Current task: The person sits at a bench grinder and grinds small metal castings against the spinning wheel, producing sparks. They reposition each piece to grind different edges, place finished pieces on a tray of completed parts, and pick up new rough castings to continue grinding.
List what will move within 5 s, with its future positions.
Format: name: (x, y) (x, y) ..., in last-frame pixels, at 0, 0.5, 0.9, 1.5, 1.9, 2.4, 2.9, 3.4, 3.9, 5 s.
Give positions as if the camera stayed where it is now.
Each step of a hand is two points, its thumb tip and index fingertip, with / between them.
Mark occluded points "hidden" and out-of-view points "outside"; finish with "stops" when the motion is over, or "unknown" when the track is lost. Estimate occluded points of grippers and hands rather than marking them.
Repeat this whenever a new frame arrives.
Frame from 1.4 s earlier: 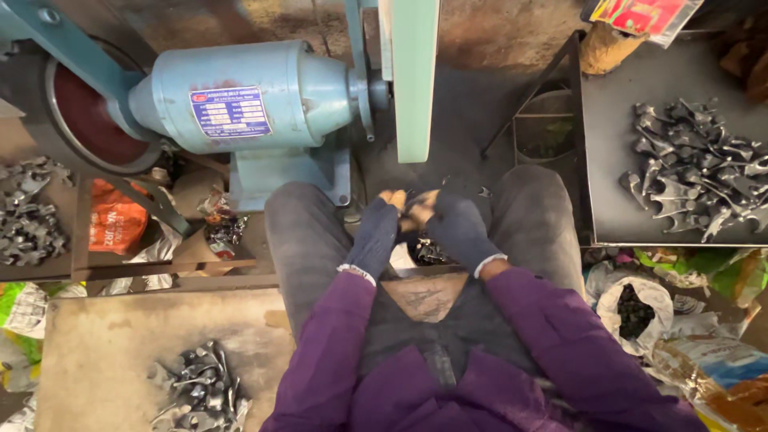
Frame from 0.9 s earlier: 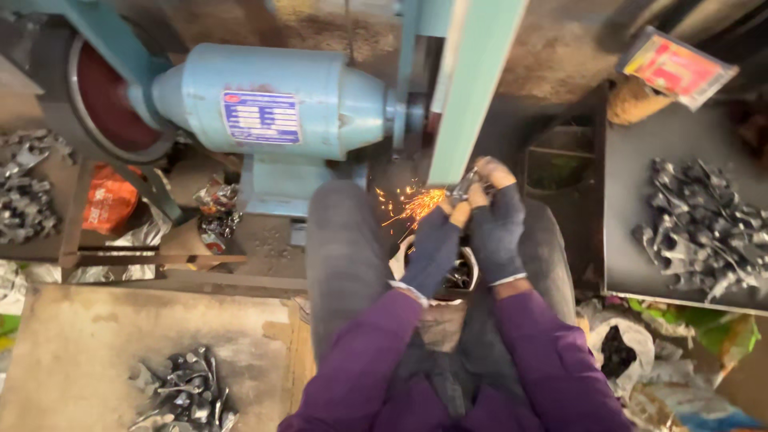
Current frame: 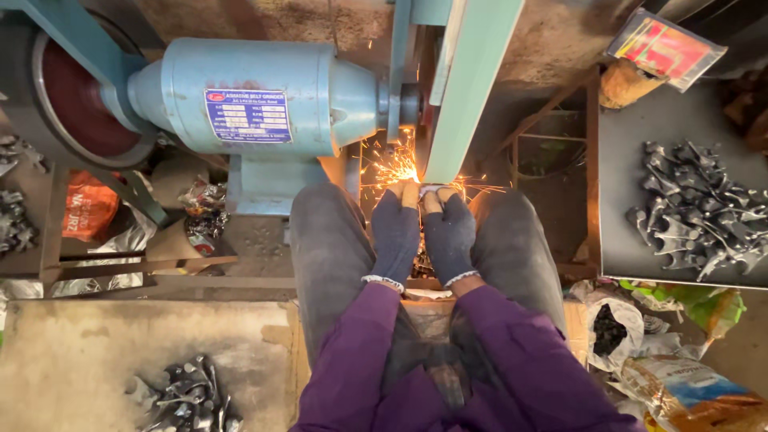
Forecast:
small gray metal casting: (432, 190) (416, 203) (445, 195) (430, 195) (441, 195) (433, 201) (424, 207) (431, 199) (432, 227) (431, 197)
left hand: (411, 186)/(411, 182) (400, 197)/(408, 207) (446, 194)/(450, 204) (426, 193)/(432, 198) (433, 195)/(437, 195) (400, 190)/(397, 190) (413, 205)/(418, 207) (414, 204)/(427, 201) (423, 216)/(435, 222) (421, 201)/(417, 201)
right hand: (429, 196)/(430, 194) (423, 210)/(426, 203) (453, 207)/(446, 217) (436, 213)/(431, 207) (456, 196)/(452, 197) (415, 194)/(416, 195) (426, 217)/(425, 201) (428, 205)/(415, 193) (424, 248)/(421, 205) (437, 204)/(432, 195)

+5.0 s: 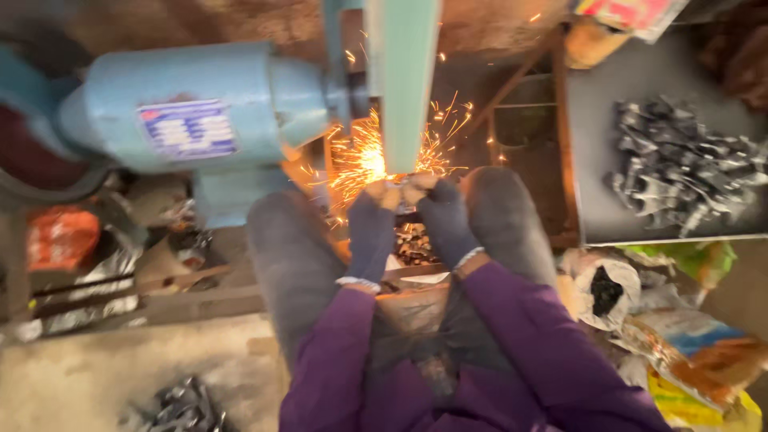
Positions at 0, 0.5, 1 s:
left hand: (392, 190)/(389, 190) (437, 229)/(419, 210) (403, 198)/(409, 193)
right hand: (407, 192)/(403, 183) (610, 103)/(623, 79) (455, 179)/(458, 154)

